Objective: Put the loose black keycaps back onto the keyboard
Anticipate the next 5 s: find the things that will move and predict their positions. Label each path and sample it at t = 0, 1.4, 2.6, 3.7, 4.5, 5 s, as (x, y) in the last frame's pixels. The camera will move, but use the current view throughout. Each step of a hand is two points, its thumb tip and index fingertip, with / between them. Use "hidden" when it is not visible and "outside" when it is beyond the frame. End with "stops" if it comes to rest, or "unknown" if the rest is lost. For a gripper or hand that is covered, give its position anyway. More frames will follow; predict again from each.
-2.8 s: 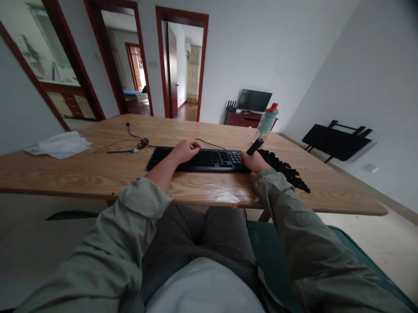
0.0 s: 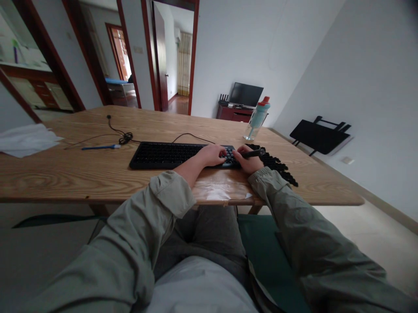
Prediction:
black-handled prying tool: (253, 154) (239, 140) (238, 139) (253, 138) (268, 146) (290, 161)
left hand: (225, 160)/(225, 157) (220, 156)/(225, 157) (222, 155)/(222, 157) (186, 139)/(189, 138) (179, 140)/(180, 138) (178, 141)/(180, 140)
right hand: (232, 152)/(237, 155) (226, 150)/(231, 153) (227, 139)/(228, 147) (240, 142)/(240, 143) (266, 157)/(268, 157) (292, 164)/(297, 166)

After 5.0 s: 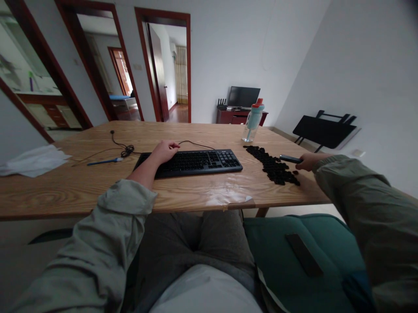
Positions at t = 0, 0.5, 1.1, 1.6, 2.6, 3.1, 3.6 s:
black-handled prying tool: (291, 159) (249, 149) (246, 152) (244, 153) (240, 158) (238, 166) (235, 147)
left hand: (177, 149)/(179, 148) (178, 150)/(181, 149) (178, 150)/(181, 150) (179, 150)/(181, 150) (178, 151)/(181, 150) (179, 151)/(182, 151) (185, 153)/(188, 152)
right hand: (293, 163)/(298, 164) (230, 151)/(232, 151) (233, 158)/(230, 157) (233, 157)/(230, 154) (229, 161)/(227, 159) (228, 168)/(227, 164) (225, 156)/(227, 159)

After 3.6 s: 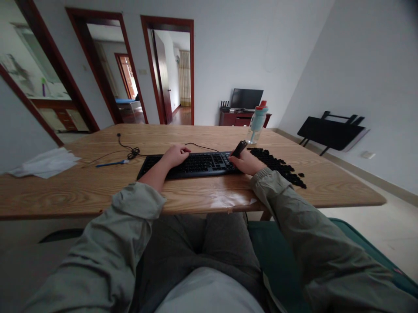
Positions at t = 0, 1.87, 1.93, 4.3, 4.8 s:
black-handled prying tool: (239, 150) (256, 148) (256, 148) hidden (266, 147)
left hand: (190, 155)/(192, 154) (231, 162)/(233, 157) (230, 162)/(232, 155) (169, 151)/(170, 151) (170, 152)/(169, 152)
right hand: (229, 158)/(231, 162) (246, 141)/(245, 149) (247, 140)/(245, 148) unknown

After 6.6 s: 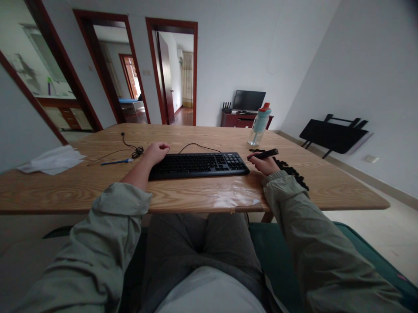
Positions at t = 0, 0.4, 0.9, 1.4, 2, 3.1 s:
black-handled prying tool: (265, 155) (265, 154) (265, 154) (261, 145) (258, 149) (255, 154)

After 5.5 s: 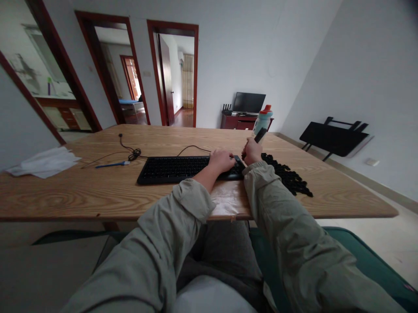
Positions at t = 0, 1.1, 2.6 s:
left hand: (234, 158)/(231, 158) (195, 149)/(195, 149) (216, 152)/(215, 151)

